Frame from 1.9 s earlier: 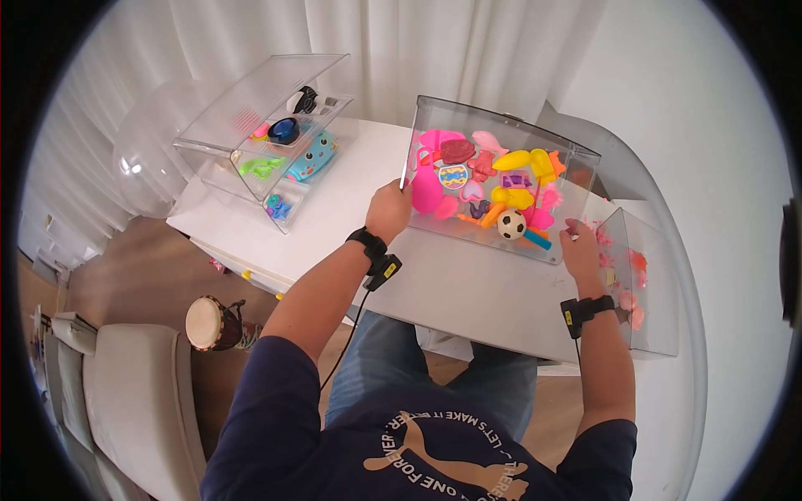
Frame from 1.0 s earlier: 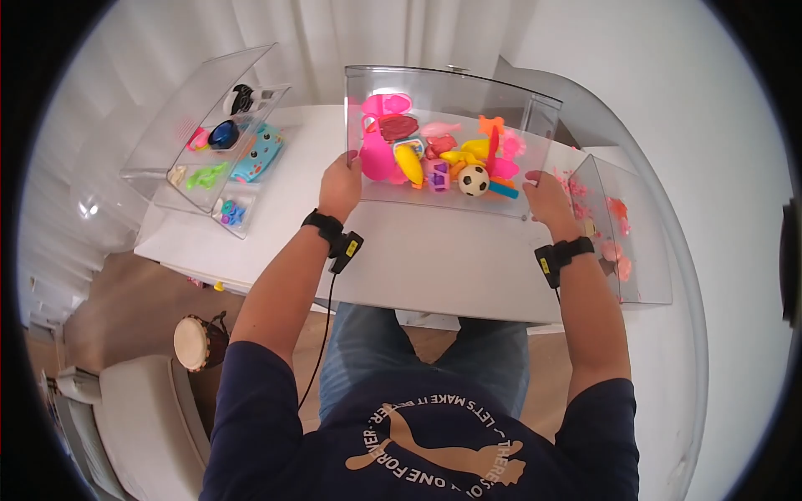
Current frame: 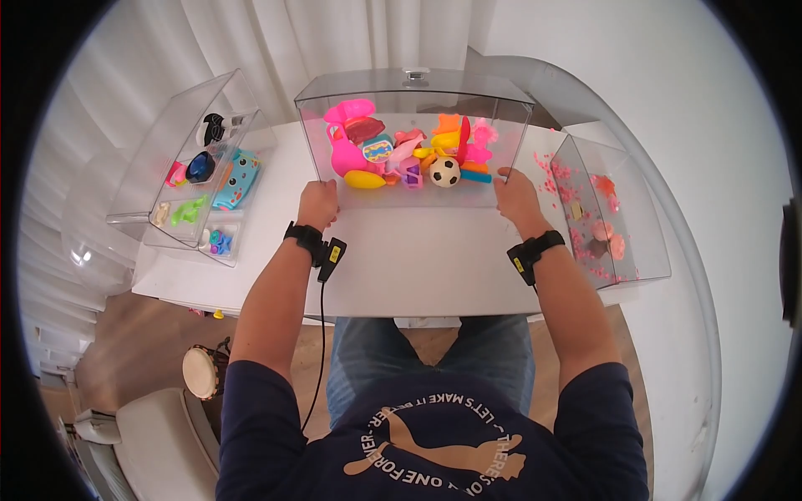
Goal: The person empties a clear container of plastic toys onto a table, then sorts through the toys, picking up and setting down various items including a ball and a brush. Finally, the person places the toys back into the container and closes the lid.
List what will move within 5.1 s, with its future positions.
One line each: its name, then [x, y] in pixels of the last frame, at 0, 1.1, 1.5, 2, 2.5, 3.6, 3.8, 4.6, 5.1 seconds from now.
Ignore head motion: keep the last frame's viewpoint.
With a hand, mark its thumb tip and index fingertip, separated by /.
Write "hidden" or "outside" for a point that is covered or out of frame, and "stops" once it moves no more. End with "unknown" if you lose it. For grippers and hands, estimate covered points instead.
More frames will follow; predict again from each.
clear plastic container: [415, 133] [415, 131] [414, 134] [413, 137] [412, 136] [406, 120] [406, 111] stops
pink hairbrush: [345, 152] [347, 149] [345, 149] [345, 152] [347, 143] [347, 143] [347, 143] [352, 118] [342, 121]
yellow oval toy food: [363, 179] [354, 186] [350, 184] [349, 188] [342, 183] stops
yellow toy shoe: [446, 140] [464, 160] [470, 168] [465, 190] [461, 196] stops
hot pink toy shoe: [350, 111] [352, 272] [352, 272] [352, 272] [352, 272] [371, 239] [376, 221] stops
hot pink toy shoe: [482, 133] [477, 147] [472, 149] [473, 154] [463, 137] stops
light pink round toy: [477, 154] [474, 245] [470, 244] [456, 227] [464, 229] stops
dark red toy steak: [365, 130] [373, 181] [371, 182] [370, 186] [364, 183] stops
light pink toy fish: [402, 153] [399, 183] [398, 182] [396, 188] stops
blue toy stick: [475, 177] [473, 172] [473, 174] [473, 177] [471, 160] stops
orange toy carrot: hidden hidden hidden [473, 166] [466, 148] stops
red toy knife: [464, 138] [459, 146] [461, 194] [444, 180] stops
left hand: [333, 180]/[335, 200] [334, 178]/[338, 191] [333, 180]/[337, 190] [332, 181]/[334, 191] [320, 203]/[304, 199] [361, 255]/[365, 235] [363, 236]/[369, 218] [362, 152]/[362, 134] [355, 149]/[354, 141]
right hand: [495, 181]/[501, 175] [489, 188]/[505, 176] [469, 264]/[459, 243] [455, 243]/[454, 216] [492, 171]/[513, 154] [483, 146]/[499, 152] [496, 176]/[505, 169] [527, 268]/[531, 259] [527, 268]/[531, 261]

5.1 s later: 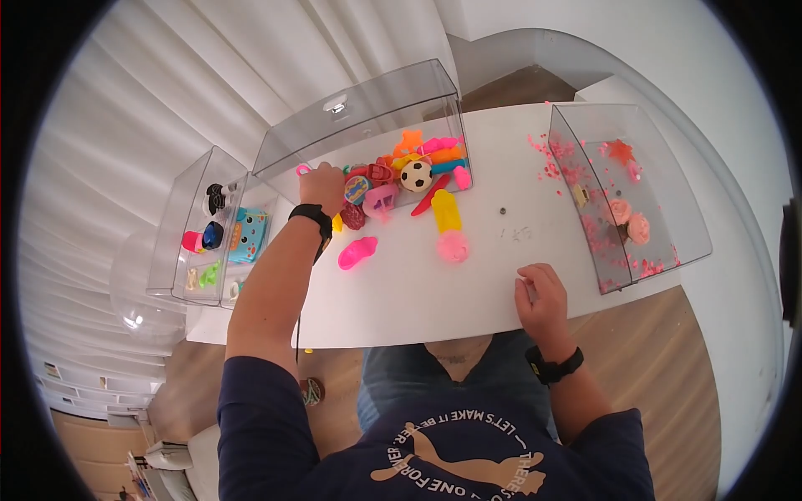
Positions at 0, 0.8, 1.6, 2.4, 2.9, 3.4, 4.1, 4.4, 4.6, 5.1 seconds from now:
pink hairbrush: [306, 172] hidden [325, 240] hidden hidden hidden [309, 249] stops
dark red toy steak: [352, 215] [355, 227] [359, 239] [359, 239] [359, 239] [359, 239] hidden hidden hidden hidden
pink and purple toy toaster: [381, 199] [381, 199] [381, 199] [381, 199] [381, 199] [381, 199] [392, 221] [393, 226] [403, 237] [403, 237]
light pink toy fish: [367, 232] [367, 232] [367, 232] [367, 232] [367, 232] [367, 232] [367, 232] [382, 252] stops
red toy basket: [380, 174] [380, 174] [380, 174] [380, 174] [380, 174] [386, 182] [394, 191] stops
left hand: [334, 189]/[332, 182] [334, 221]/[332, 219] [312, 253]/[312, 245] [363, 180]/[359, 168] [365, 179]/[353, 170] [372, 181]/[370, 175] [378, 191]/[382, 181] [375, 212]/[384, 197] [371, 217]/[379, 207] [387, 186]/[380, 165]

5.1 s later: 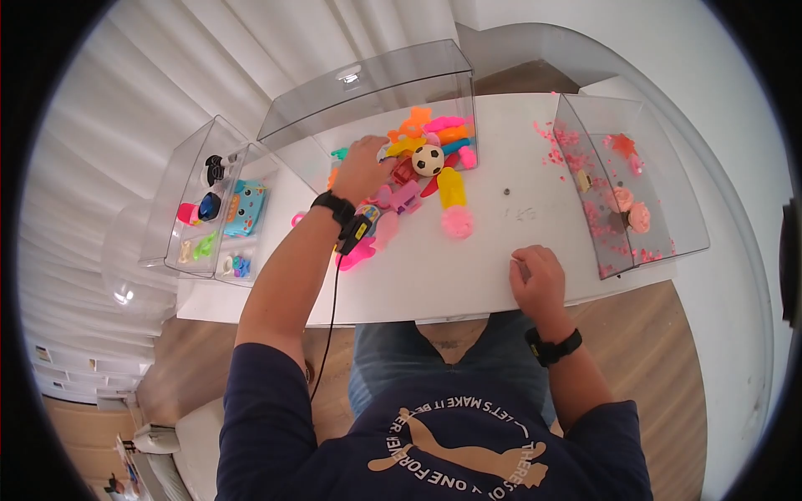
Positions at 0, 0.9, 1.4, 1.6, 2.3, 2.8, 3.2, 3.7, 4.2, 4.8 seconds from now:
small soccer ball: [427, 159] [449, 182] [456, 190] [457, 193] [457, 193] [457, 193] [457, 193] [461, 203] stops
hot pink toy shoe: [445, 123] [445, 123] [445, 123] [445, 123] [452, 131] [446, 144] [448, 156] [450, 173] stops
blue toy stick: [455, 147] [455, 147] [455, 147] [455, 147] [455, 147] [468, 168] [477, 175] [485, 183] stops
orange toy carrot: [452, 133] [452, 133] [452, 133] [452, 133] [459, 139] [460, 151] [462, 163] [470, 176] stops
red toy knife: [430, 187] [457, 204] [462, 201] [465, 200] [470, 197] [470, 197] [470, 197] hidden hidden hidden
teal toy dinosaur: [340, 154] [340, 154] [340, 154] [340, 154] [340, 154] [340, 154] [340, 154] [340, 154] [346, 159] [354, 164]
left hand: [393, 160]/[387, 139] [439, 159]/[429, 151] [436, 181]/[442, 173] [439, 171]/[438, 162] [442, 143]/[446, 120] [444, 158]/[447, 144] [442, 171]/[450, 155] [448, 185]/[453, 172] [360, 158]/[365, 145] [346, 169]/[352, 160]

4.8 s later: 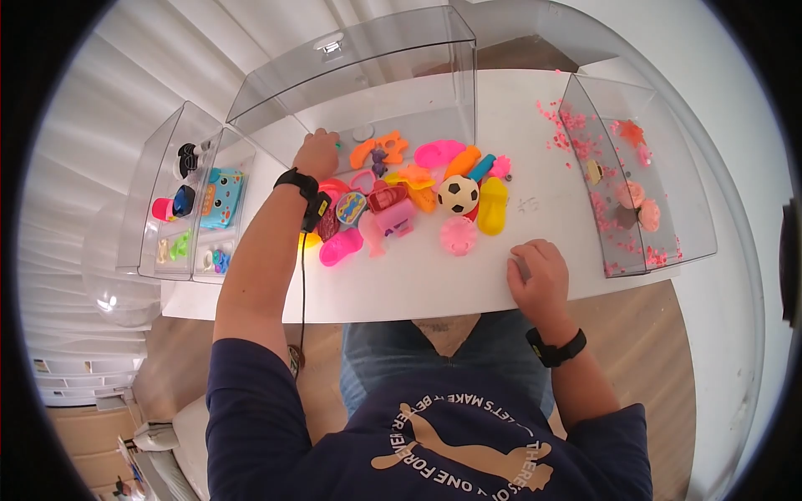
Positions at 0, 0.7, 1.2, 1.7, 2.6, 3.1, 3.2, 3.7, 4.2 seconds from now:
blue toy food tin: [350, 208] [350, 208] [350, 208] [350, 208] [350, 222] [350, 231] [351, 233] [349, 241] [345, 248]
pink and purple toy toaster: [395, 219] [395, 219] [395, 219] [395, 219] [396, 239] stops
teal toy dinosaur: [337, 145] [335, 173] [333, 168] [331, 170] [328, 173] hidden hidden hidden [334, 177]
red toy basket: [387, 197] [387, 197] [387, 197] [387, 197] [385, 215] stops
orange toy dinosaur: [378, 148] [378, 148] [378, 148] [393, 146] [405, 173] stops
left hand: [328, 152]/[334, 141] [327, 179]/[337, 172] [325, 184]/[330, 180] [389, 135]/[375, 118] [398, 174]/[395, 162] [383, 175]/[382, 165] [372, 166]/[374, 155] [359, 174]/[369, 167] [331, 178]/[332, 172]

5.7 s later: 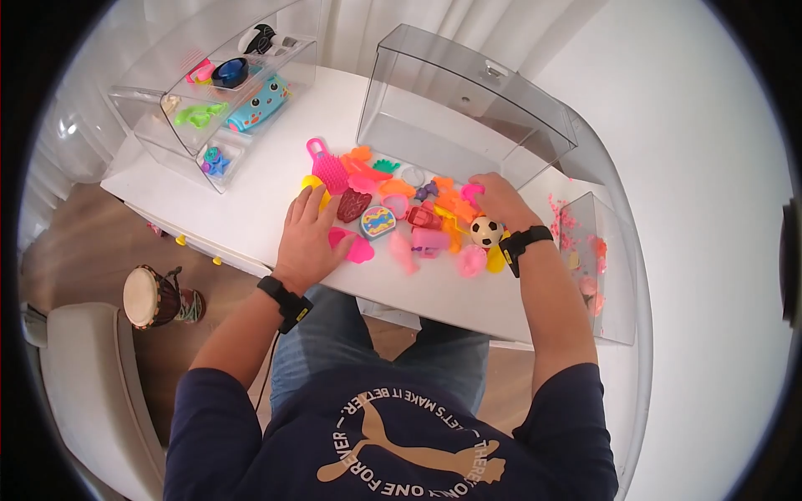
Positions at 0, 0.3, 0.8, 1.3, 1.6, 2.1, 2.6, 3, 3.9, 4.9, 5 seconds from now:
clear plastic container: [461, 108] [461, 108] [461, 108] [465, 109] [466, 101] [466, 98] [463, 109] [462, 107] [450, 128] stops
hot pink toy shoe: [472, 193] [472, 201] [475, 210] stops
right hand: [478, 194]/[472, 182] [480, 199]/[474, 191] [533, 186]/[547, 180] [531, 152]/[528, 156] [537, 136]/[534, 141] [536, 129]/[537, 136] [531, 143]/[531, 148] [536, 135]/[531, 138] [522, 155]/[525, 163] [527, 183]/[524, 184] [527, 184]/[524, 187]

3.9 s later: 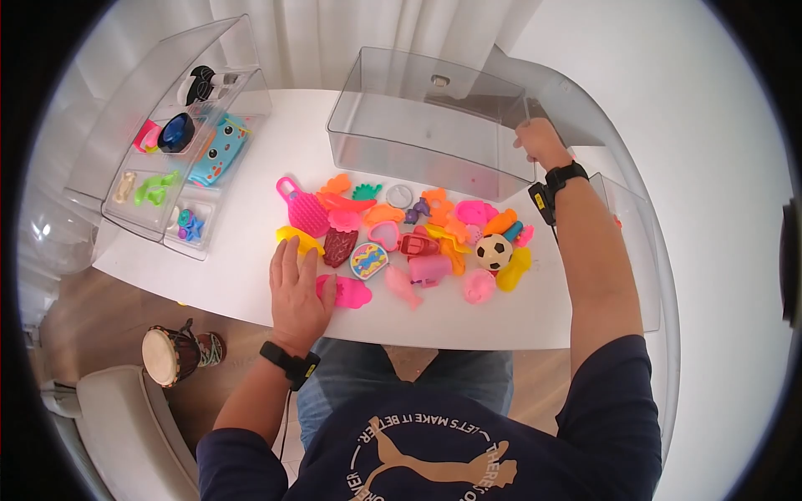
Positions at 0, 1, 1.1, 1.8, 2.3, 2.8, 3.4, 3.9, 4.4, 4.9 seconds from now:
yellow toy shoe: [514, 268] [514, 268] [514, 268] [514, 268] [514, 268] [514, 268] [512, 269] [518, 266] [520, 146] [481, 190]
right hand: [513, 137]/[518, 145] [525, 173]/[521, 173] [525, 173]/[522, 176] [522, 175]/[520, 172] [520, 170]/[525, 179] [539, 254]/[539, 235] [528, 278]/[514, 260] [533, 269]/[528, 260] [532, 158]/[531, 151] [540, 189]/[532, 172]

